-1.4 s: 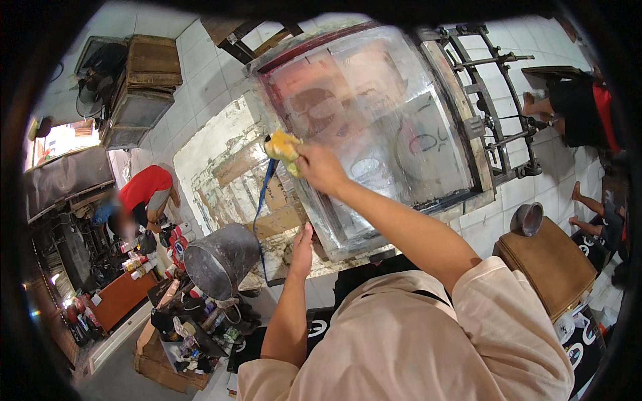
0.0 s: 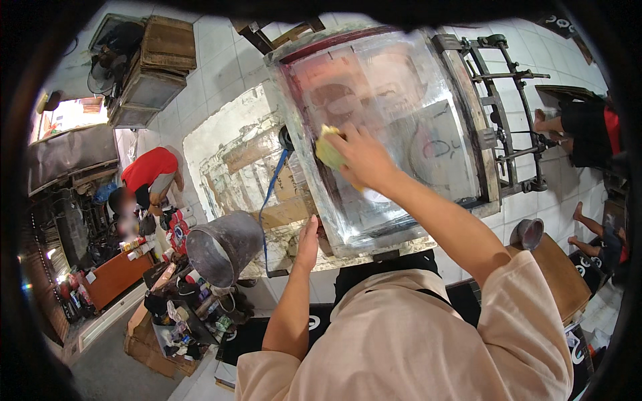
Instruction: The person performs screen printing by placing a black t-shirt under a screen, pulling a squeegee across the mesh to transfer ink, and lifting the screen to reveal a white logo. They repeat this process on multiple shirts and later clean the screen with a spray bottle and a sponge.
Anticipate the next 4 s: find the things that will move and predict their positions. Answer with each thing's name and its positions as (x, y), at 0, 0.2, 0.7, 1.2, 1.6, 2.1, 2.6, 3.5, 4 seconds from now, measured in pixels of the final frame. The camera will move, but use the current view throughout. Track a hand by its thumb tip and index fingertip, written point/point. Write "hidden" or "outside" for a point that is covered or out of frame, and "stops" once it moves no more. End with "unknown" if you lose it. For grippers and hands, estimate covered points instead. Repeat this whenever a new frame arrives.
yellow-green sponge: (330, 148) (319, 141) (341, 216) (370, 150) (379, 197) (400, 199) (308, 233) hidden hidden
left hand: (312, 217)/(317, 217) (311, 217)/(317, 216) (313, 218)/(318, 216) (313, 217)/(319, 215) (316, 217)/(318, 214) (318, 217)/(323, 217) (311, 254)/(318, 250) (280, 299)/(285, 298) (249, 279)/(254, 279)
right hand: (346, 167)/(333, 140) (328, 148)/(324, 140) (355, 237)/(354, 233) (387, 159)/(370, 159) (397, 195)/(377, 195) (413, 209)/(401, 194) (314, 238)/(311, 198) (265, 232)/(265, 221) (255, 229)/(252, 217)

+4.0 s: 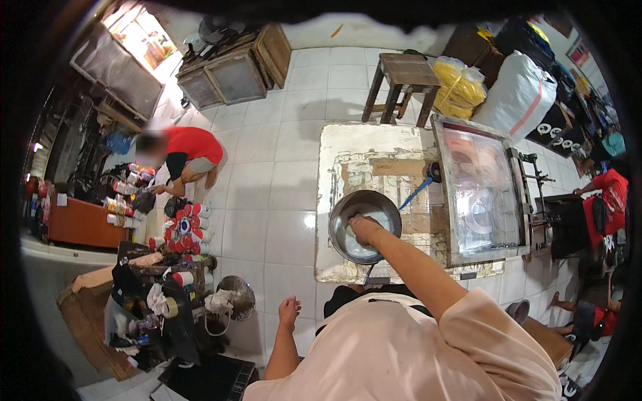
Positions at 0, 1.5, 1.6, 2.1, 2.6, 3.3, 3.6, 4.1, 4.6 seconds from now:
yellow-green sponge: hidden hidden hidden hidden hidden hidden (357, 234) (358, 219) (352, 223)
right hand: (358, 236)/(355, 225) (357, 233)/(357, 229) (358, 235)/(358, 230) (365, 240)/(360, 232) (369, 243)/(363, 229) (365, 237)/(358, 226) (366, 242)/(359, 229) (347, 225)/(356, 214) (353, 234)/(346, 221)

